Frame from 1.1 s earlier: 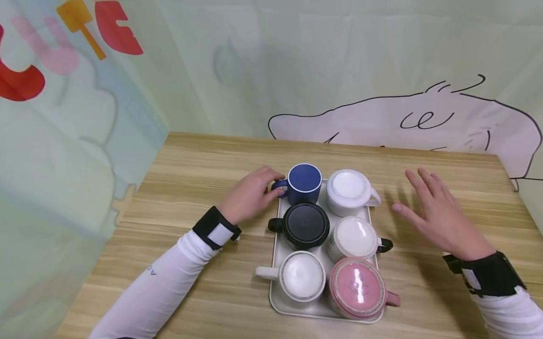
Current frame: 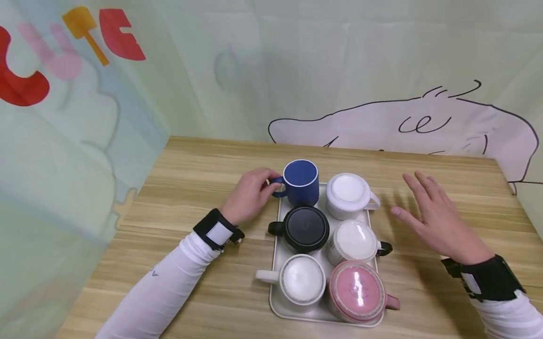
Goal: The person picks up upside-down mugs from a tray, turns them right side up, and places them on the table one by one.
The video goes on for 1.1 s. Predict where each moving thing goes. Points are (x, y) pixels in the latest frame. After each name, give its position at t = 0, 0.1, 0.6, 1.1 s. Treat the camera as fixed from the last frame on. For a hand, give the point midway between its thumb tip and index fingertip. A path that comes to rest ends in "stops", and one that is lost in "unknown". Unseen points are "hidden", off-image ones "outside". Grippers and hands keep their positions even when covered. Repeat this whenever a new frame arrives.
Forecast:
blue mug: (301, 183) (301, 179) (302, 151) (309, 127)
left hand: (272, 183) (270, 179) (267, 160) (272, 148)
right hand: (387, 191) (387, 190) (380, 182) (355, 164)

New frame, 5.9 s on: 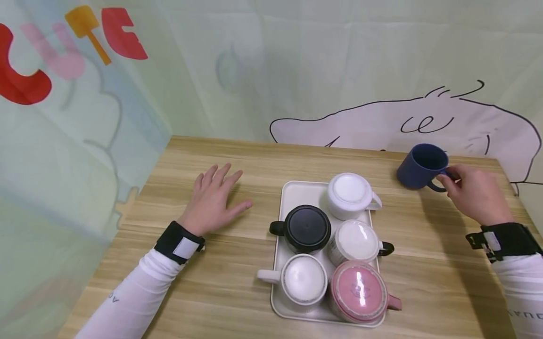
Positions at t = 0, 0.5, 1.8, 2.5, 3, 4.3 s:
right hand: (428, 177) (427, 179) (431, 170) (385, 188) (375, 190) (356, 202)

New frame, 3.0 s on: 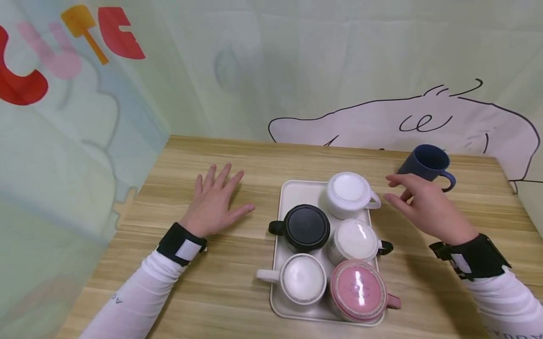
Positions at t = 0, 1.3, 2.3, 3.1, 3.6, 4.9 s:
smooth white mug: (349, 194) (347, 194) (355, 165) (352, 117) (343, 119) (330, 121)
right hand: (373, 189) (355, 201) (361, 178) (342, 148) (331, 152) (320, 165)

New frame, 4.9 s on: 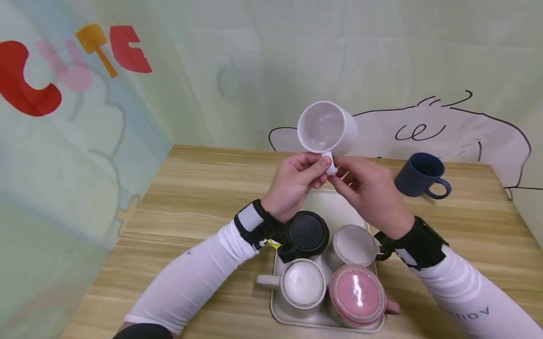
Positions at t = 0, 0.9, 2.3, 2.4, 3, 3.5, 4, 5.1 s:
smooth white mug: (327, 129) (331, 141) (371, 167) (371, 169) (374, 171) stops
left hand: (318, 162) (328, 164) (245, 174) (242, 177) (230, 185) (230, 188) (229, 196) (260, 216)
right hand: (319, 171) (333, 170) (375, 182) (375, 184) (378, 187) (376, 191) (375, 193) (386, 192)

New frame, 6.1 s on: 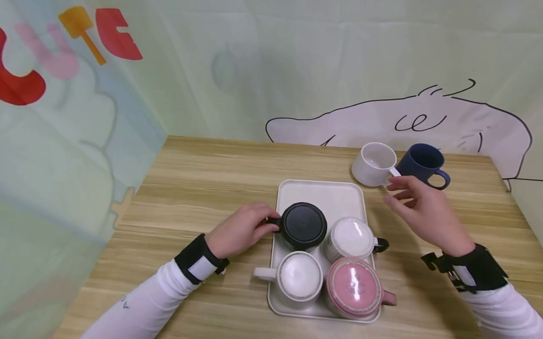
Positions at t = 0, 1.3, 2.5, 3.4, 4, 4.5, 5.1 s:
black mug: (303, 226) (318, 141) (336, 132) (335, 128) (334, 138) (331, 148) (333, 154)
left hand: (271, 224) (281, 160) (310, 163) (301, 163) (271, 173) (257, 183) (245, 191)
right hand: (374, 191) (341, 172) (322, 165) (332, 159) (336, 162) (334, 169) (335, 171)

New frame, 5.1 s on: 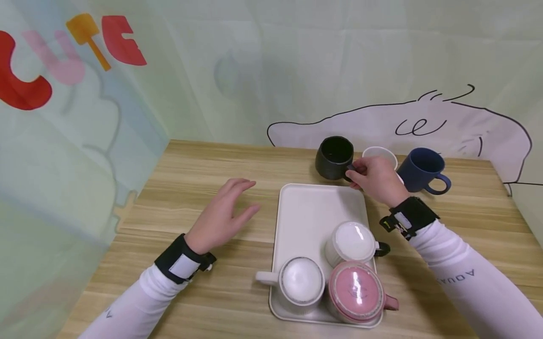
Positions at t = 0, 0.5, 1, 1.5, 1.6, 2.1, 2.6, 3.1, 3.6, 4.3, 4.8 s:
left hand: (247, 194) (245, 199) (245, 202) (247, 206) (247, 207) (248, 210) (255, 223) (256, 233) (264, 254) (265, 278) (266, 273)
right hand: (336, 175) (336, 176) (335, 176) (337, 175) (337, 175) (339, 174) (350, 171) (361, 178) (364, 192) (367, 202) (366, 203)

